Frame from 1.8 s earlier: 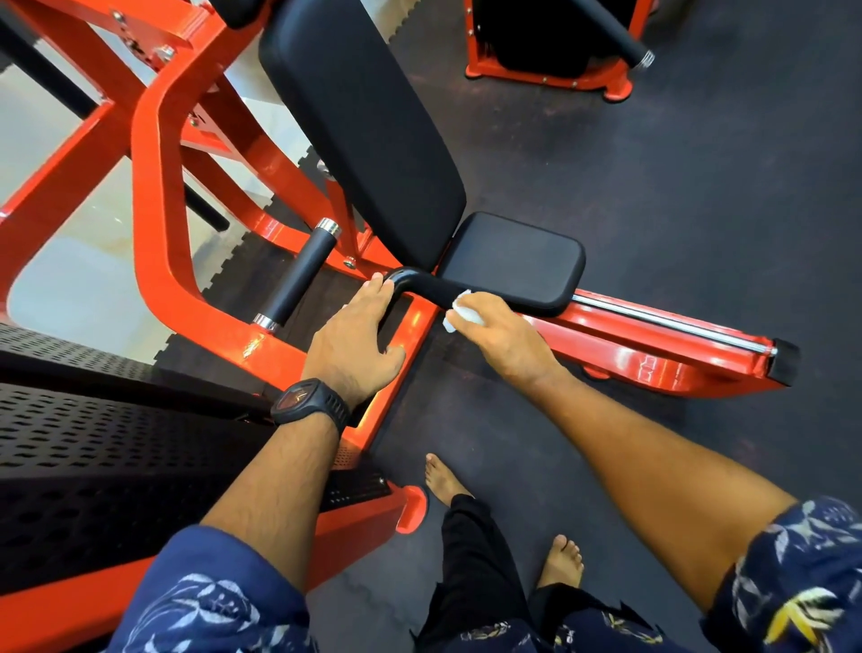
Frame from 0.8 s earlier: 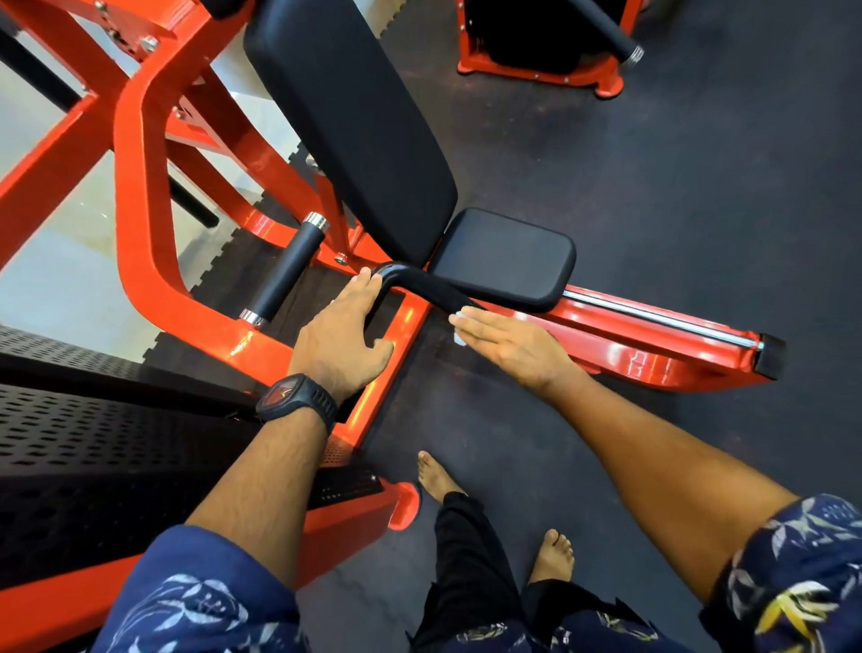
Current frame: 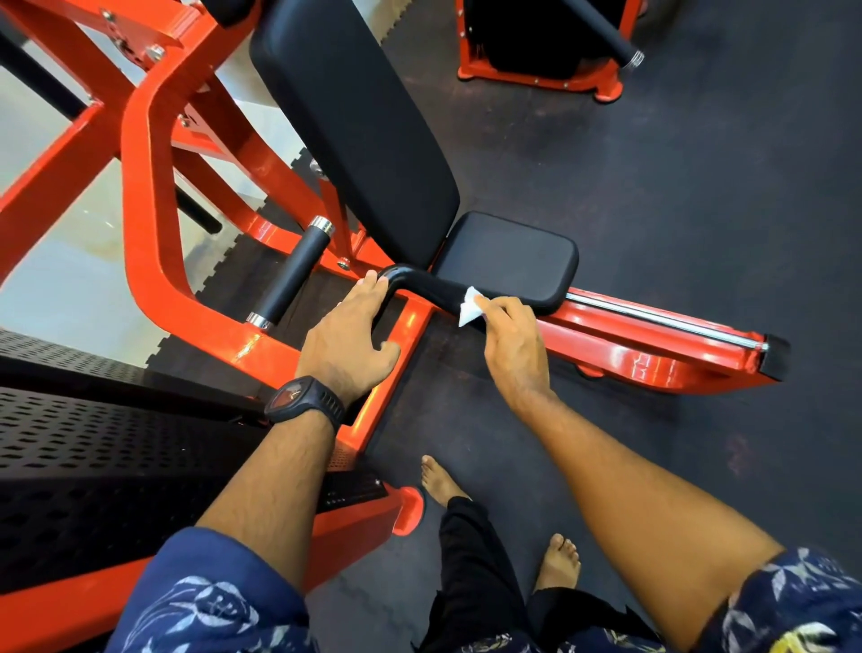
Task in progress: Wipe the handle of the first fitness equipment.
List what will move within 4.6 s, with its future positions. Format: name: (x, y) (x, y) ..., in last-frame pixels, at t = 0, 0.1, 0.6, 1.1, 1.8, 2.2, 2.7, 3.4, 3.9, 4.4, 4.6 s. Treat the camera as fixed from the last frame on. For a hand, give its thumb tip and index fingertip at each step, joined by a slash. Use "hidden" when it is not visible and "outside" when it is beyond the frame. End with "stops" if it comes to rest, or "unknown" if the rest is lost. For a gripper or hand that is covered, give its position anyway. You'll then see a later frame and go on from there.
white cleaning wipe: (470, 307) (470, 303) (501, 310) (487, 343) (494, 307) (458, 292) (322, 261) (291, 259) (272, 258) (245, 305) (270, 272)
left hand: (387, 341)/(382, 271) (386, 340)/(381, 269) (387, 342)/(383, 271) (386, 341)/(382, 271) (386, 341)/(381, 271) (384, 340)/(380, 269) (291, 334)/(261, 286) (282, 330)/(190, 315) (285, 332)/(197, 316) (275, 324)/(197, 314) (280, 329)/(196, 313)
right hand: (495, 323)/(480, 295) (497, 315)/(479, 285) (521, 318)/(501, 321) (514, 366)/(488, 342) (520, 314)/(496, 318) (472, 295)/(459, 289) (336, 266)/(314, 257) (280, 309)/(266, 307) (304, 277)/(277, 271) (277, 304)/(256, 303) (316, 289)/(287, 281)

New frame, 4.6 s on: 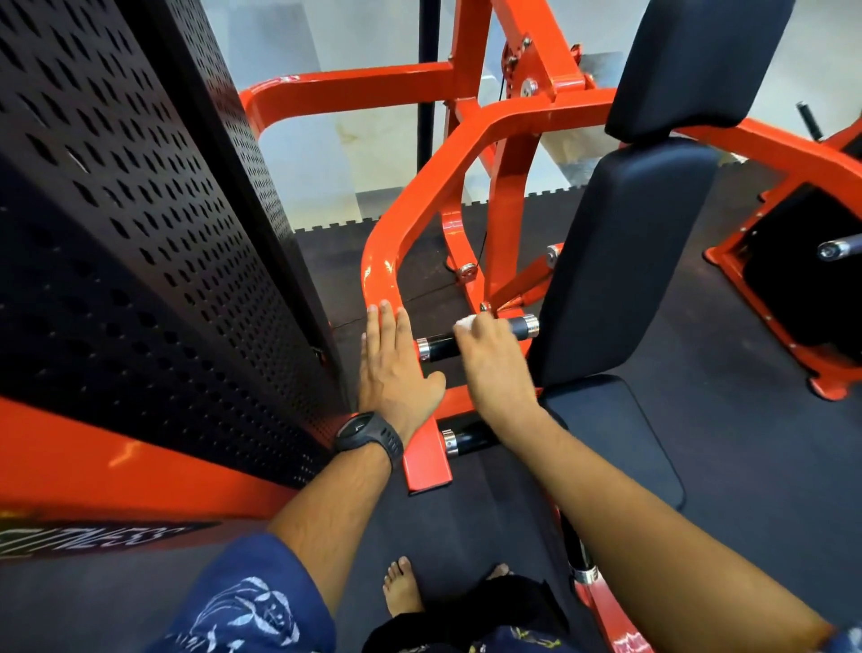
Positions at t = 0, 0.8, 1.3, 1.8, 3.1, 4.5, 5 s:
white cleaning wipe: (465, 323) (495, 320) (435, 333) (426, 334) (502, 325) (471, 345) (435, 352)
right hand: (482, 367)/(469, 340) (511, 352)/(499, 317) (462, 357)/(447, 335) (455, 336)/(430, 331) (499, 343)/(505, 322) (443, 361)/(446, 362) (450, 370)/(440, 358)

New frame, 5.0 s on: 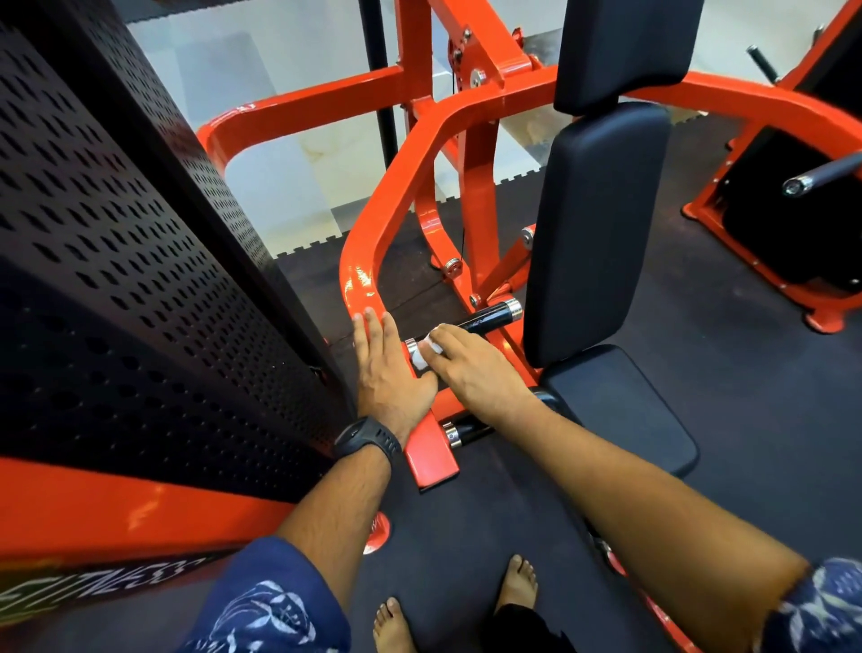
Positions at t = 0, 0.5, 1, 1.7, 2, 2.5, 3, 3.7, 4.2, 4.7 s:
white cleaning wipe: (424, 350) (438, 336) (445, 321) (470, 313) (494, 310) (490, 330) (484, 329) (426, 331) (443, 319) (458, 313)
right hand: (441, 365)/(430, 355) (479, 364)/(457, 332) (471, 322)/(456, 305) (493, 323)/(481, 299) (496, 325)/(494, 314) (481, 337)/(486, 328) (473, 347)/(463, 345) (435, 362)/(411, 345) (466, 321)/(455, 316) (490, 312)/(470, 300)

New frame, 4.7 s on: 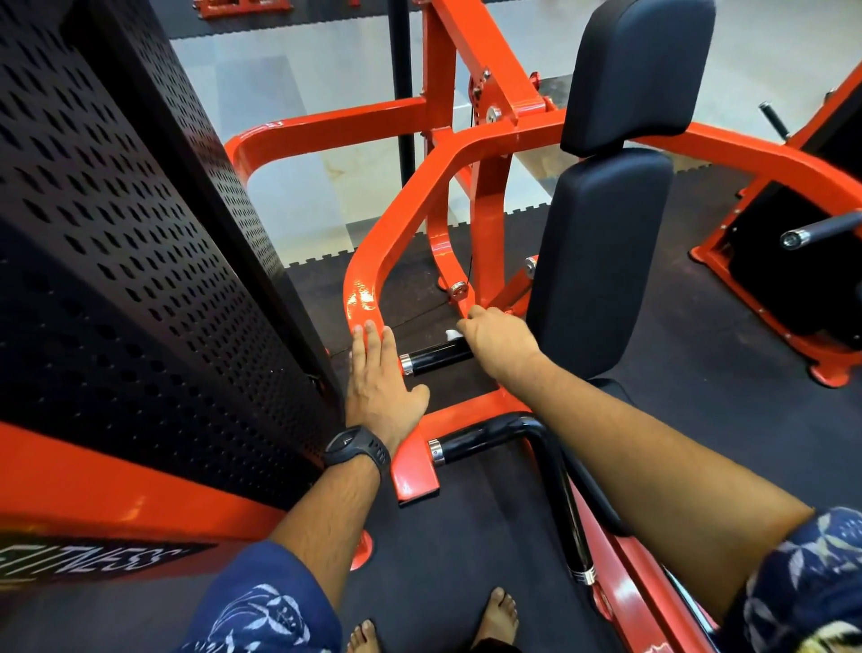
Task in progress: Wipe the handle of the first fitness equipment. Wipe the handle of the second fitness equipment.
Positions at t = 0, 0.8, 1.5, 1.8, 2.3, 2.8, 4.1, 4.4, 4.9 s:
white cleaning wipe: (454, 334) (495, 330) (428, 353) (519, 360) outside outside outside outside outside
left hand: (416, 385)/(381, 327) (418, 386)/(382, 327) (405, 364)/(414, 341) (507, 353)/(518, 345) outside outside outside outside outside
right hand: (484, 335)/(466, 322) (496, 353)/(507, 330) (424, 378)/(416, 362) (519, 374)/(514, 368) outside unknown

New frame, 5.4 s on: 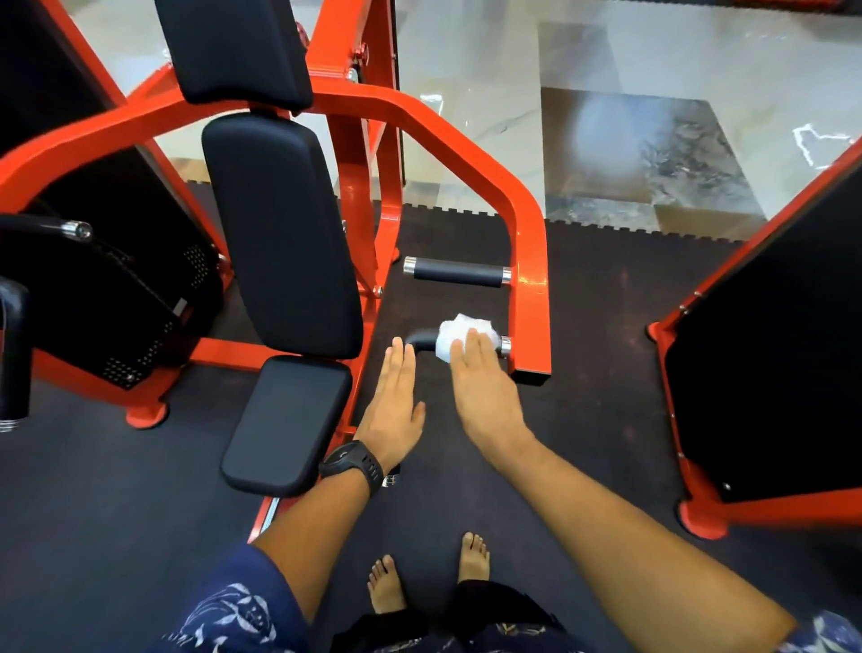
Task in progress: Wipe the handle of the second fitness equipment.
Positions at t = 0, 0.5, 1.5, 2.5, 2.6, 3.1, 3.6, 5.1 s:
white cleaning wipe: (465, 335) (459, 328) (436, 323) (429, 322) (448, 325) (473, 322) (462, 350) hidden
right hand: (480, 396)/(468, 346) (483, 358)/(464, 338) (448, 337)/(439, 324) (447, 343)/(435, 328) (467, 336)/(455, 328) (477, 344)/(473, 322) (452, 356)/(467, 352) (434, 345)/(421, 334)

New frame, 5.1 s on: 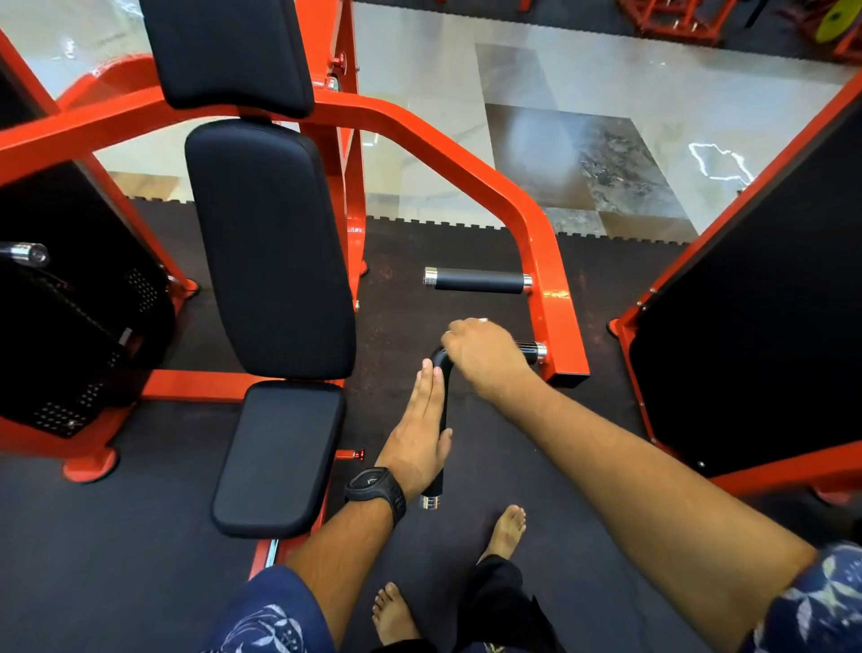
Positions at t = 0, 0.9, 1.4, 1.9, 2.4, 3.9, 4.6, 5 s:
white cleaning wipe: hidden (446, 340) (533, 332) (449, 340) (427, 353) (454, 387) (421, 396) (422, 372)
left hand: (449, 425)/(436, 364) (448, 425)/(434, 365) (449, 424)/(434, 367) (448, 440)/(419, 388) (445, 443)/(413, 401) (476, 453)/(444, 423) (442, 476)/(410, 437) (438, 475)/(405, 441)
right hand: (470, 355)/(453, 346) (461, 356)/(451, 346) (514, 358)/(508, 335) (474, 355)/(454, 337) (452, 374)/(428, 361) (455, 394)/(447, 405) (457, 422)/(428, 409) (452, 397)/(426, 382)

